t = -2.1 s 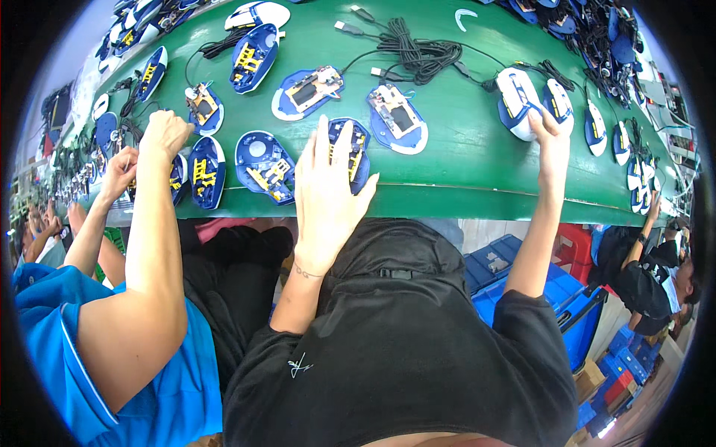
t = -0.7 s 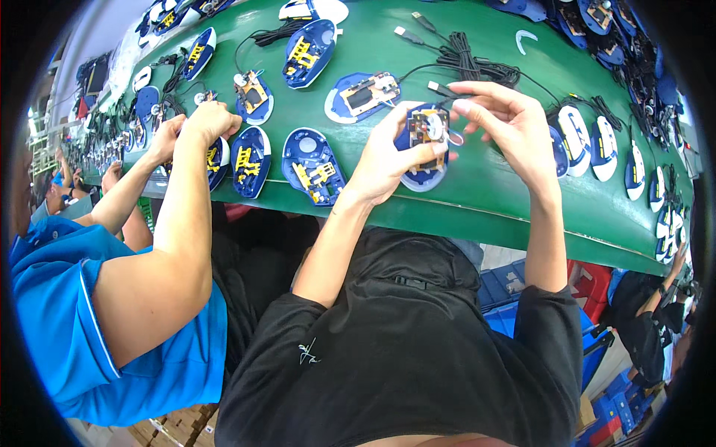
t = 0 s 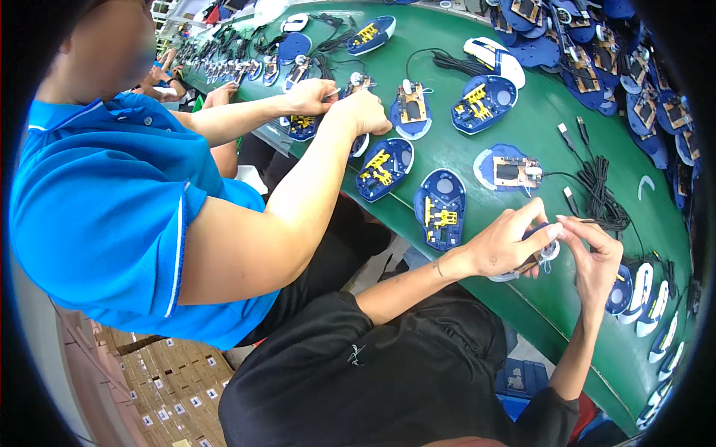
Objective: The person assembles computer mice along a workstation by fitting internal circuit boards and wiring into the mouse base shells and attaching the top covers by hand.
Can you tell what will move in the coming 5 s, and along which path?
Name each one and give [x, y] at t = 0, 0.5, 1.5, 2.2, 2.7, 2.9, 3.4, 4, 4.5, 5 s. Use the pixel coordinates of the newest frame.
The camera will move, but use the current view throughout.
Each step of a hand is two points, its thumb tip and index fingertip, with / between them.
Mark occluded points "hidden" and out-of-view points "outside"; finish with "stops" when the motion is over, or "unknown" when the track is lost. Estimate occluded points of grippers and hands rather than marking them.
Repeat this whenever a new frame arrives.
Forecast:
wired mouse base with circuit board: [530, 259] [524, 267] [518, 265] [512, 245] [509, 256] [510, 252] [507, 241] [504, 241] [508, 231] [509, 232]
blue and white mouse top cover: [619, 289] [619, 289] [619, 289] [619, 289] [619, 289] [619, 289] [619, 289] [619, 289] [619, 289] [578, 272]
left hand: [556, 228]/[544, 231] [550, 229]/[539, 236] [548, 236]/[535, 238] [523, 205]/[525, 219] [531, 217]/[529, 227] [528, 213]/[523, 225] [516, 197]/[527, 217] [516, 194]/[530, 215] [530, 233]/[534, 197] [527, 235]/[534, 206]
right hand: [563, 231]/[564, 216] [558, 239]/[560, 228] [546, 237]/[546, 224] [550, 215]/[549, 203] [551, 220]/[543, 212] [539, 224]/[535, 207] [650, 181]/[657, 191] [524, 259]/[534, 248] [544, 270]/[551, 248] [586, 273]/[602, 261]

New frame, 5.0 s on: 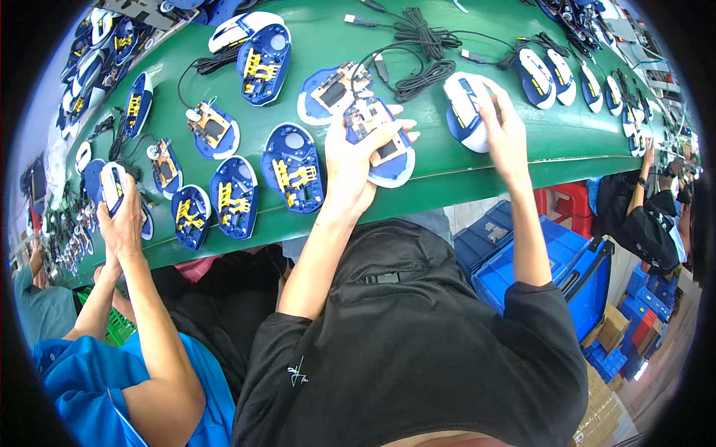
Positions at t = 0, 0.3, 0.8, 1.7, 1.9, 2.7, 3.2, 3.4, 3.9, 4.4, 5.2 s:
wired mouse base with circuit board: [379, 140] [380, 133] [362, 134] [357, 124] [363, 125] [354, 128] [353, 128] [354, 130] [355, 150] [358, 156] [552, 82]
blue and white mouse top cover: [470, 111] [465, 109] [364, 118] [346, 110] [354, 116] [363, 120] [371, 125] [372, 126] [367, 163] [359, 166] [554, 79]
left hand: [396, 126]/[379, 99] [385, 115]/[376, 89] [332, 91]/[366, 71] [347, 83]/[356, 67] [348, 84]/[358, 71] [312, 87]/[359, 64] [301, 102]/[346, 61] [282, 108]/[328, 58] [269, 169]/[293, 113] [321, 160]/[336, 121] [368, 118]/[345, 85]
right hand: [477, 105]/[480, 84] [455, 118]/[469, 85] [374, 134]/[367, 94] [370, 125]/[362, 60] [372, 108]/[354, 73] [402, 153]/[394, 128] [390, 163]/[379, 141] [367, 177]/[383, 130] [373, 188]/[393, 147] [385, 200]/[396, 156] [568, 102]/[559, 92]

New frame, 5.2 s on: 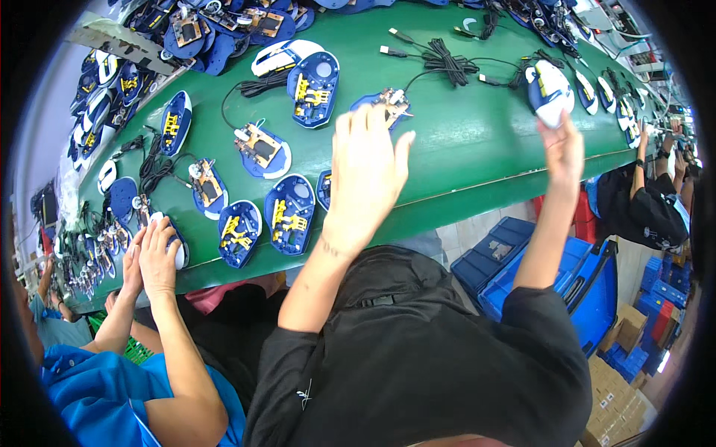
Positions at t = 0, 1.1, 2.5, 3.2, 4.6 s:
wired mouse base with circuit board: [548, 95] [515, 118] stops
blue and white mouse top cover: [549, 92] [516, 116] stops
wired mouse base with circuit board: [383, 110] [386, 167] [378, 129] [380, 135] [406, 145]
blue and white mouse top cover: [326, 189] [326, 189] [434, 141] [397, 126] [412, 135]
left hand: [408, 140]/[387, 112] [393, 146]/[401, 118] [402, 121]/[375, 84] [346, 105]/[388, 89] [392, 100]/[401, 98]
right hand: [564, 110]/[555, 103] [426, 152]/[427, 141] [451, 150]/[464, 122] [391, 120]/[395, 88] [413, 176]/[434, 126]

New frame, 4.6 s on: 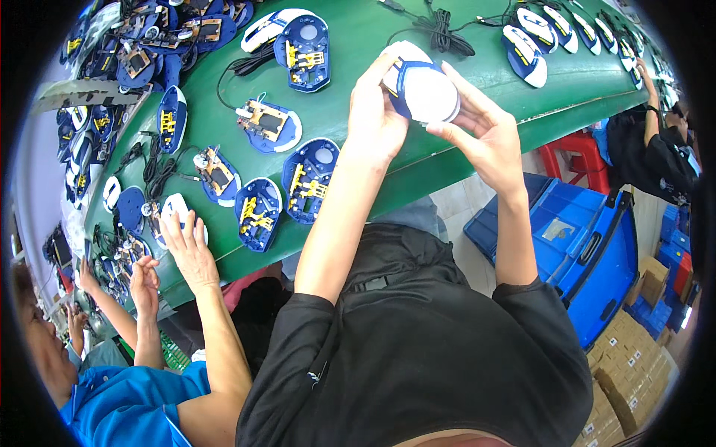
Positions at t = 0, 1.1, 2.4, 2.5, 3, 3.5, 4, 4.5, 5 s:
wired mouse base with circuit board: [418, 92] [411, 91] [387, 94] [388, 92] [388, 104] [372, 109] [366, 114] [401, 134] [439, 48]
blue and white mouse top cover: [422, 83] [415, 81] [395, 82] [397, 80] [398, 92] [381, 97] [374, 102] [392, 129] [441, 41]
left hand: [393, 52]/[401, 50] [381, 62]/[398, 54] [389, 79]/[365, 54] [393, 79]/[364, 56] [399, 92]/[366, 59] [380, 97]/[356, 62] [381, 87]/[401, 63] [335, 97]/[391, 85] [427, 179]/[420, 141]
right hand: [431, 123]/[443, 70] [440, 108]/[454, 64] [429, 109]/[442, 75] [428, 107]/[445, 76] [421, 125]/[443, 90] [412, 129]/[433, 94] [408, 136]/[439, 105] [404, 166]/[429, 130] [469, 67]/[463, 61]

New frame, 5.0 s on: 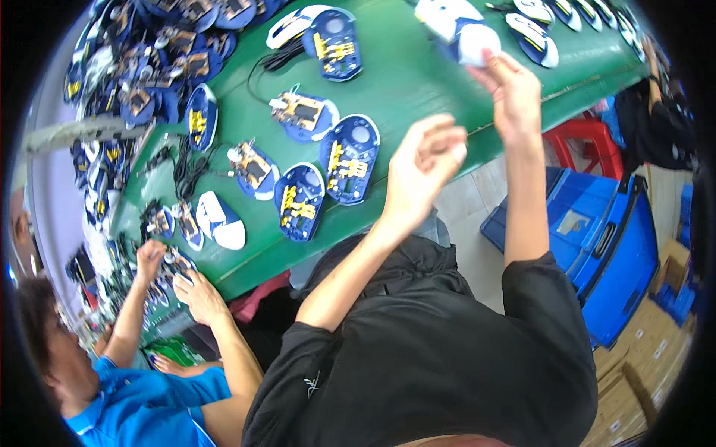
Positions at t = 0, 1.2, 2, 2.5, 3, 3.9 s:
blue and white mouse top cover: [335, 45] [337, 41] [400, 27] [384, 8] [362, 13] hidden
white and blue mouse top cover: [295, 23] [295, 23] outside hidden hidden hidden
blue and white mouse top cover: [201, 117] [201, 117] [201, 117] [194, 112] [187, 104] [91, 92]
blue and white mouse top cover: [300, 201] [286, 168] [292, 199] stops
wired mouse base with circuit board: [304, 114] [304, 114] [328, 110] [298, 126] stops
left hand: [463, 153]/[450, 121] [309, 144]/[289, 156] [333, 94]/[281, 95] [246, 93]/[207, 92] [220, 97]/[181, 93] unknown
right hand: [484, 52]/[477, 48] [338, 52]/[334, 10] outside [376, 31]/outside [356, 28]/outside unknown

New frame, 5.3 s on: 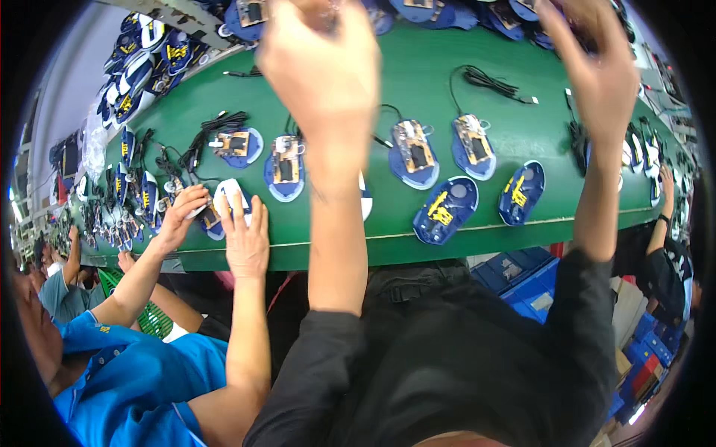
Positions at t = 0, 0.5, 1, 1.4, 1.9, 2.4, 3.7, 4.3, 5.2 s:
blue and white mouse top cover: [521, 192] [512, 186] [434, 137] [440, 131] [440, 131] [440, 131] [502, 112] [536, 184] [505, 167]
blue and white mouse top cover: [445, 210] [420, 210] [371, 171] [382, 174] [386, 171] [396, 173] [375, 165] stops
wired mouse base with circuit board: [473, 145] [473, 145] [473, 145] [473, 145] [473, 145] [473, 145] [473, 145] [480, 148] [437, 174]
white and blue mouse top cover: hidden hidden [425, 86] [411, 78] outside hidden hidden hidden hidden
left hand: outside [421, 211]/[395, 177] [374, 172]/[344, 147] [381, 180]/[354, 159] [385, 196]/[370, 174] [387, 200]/[374, 178] [478, 172]/[454, 154] [491, 150]/[476, 118] [462, 168]/[442, 127]

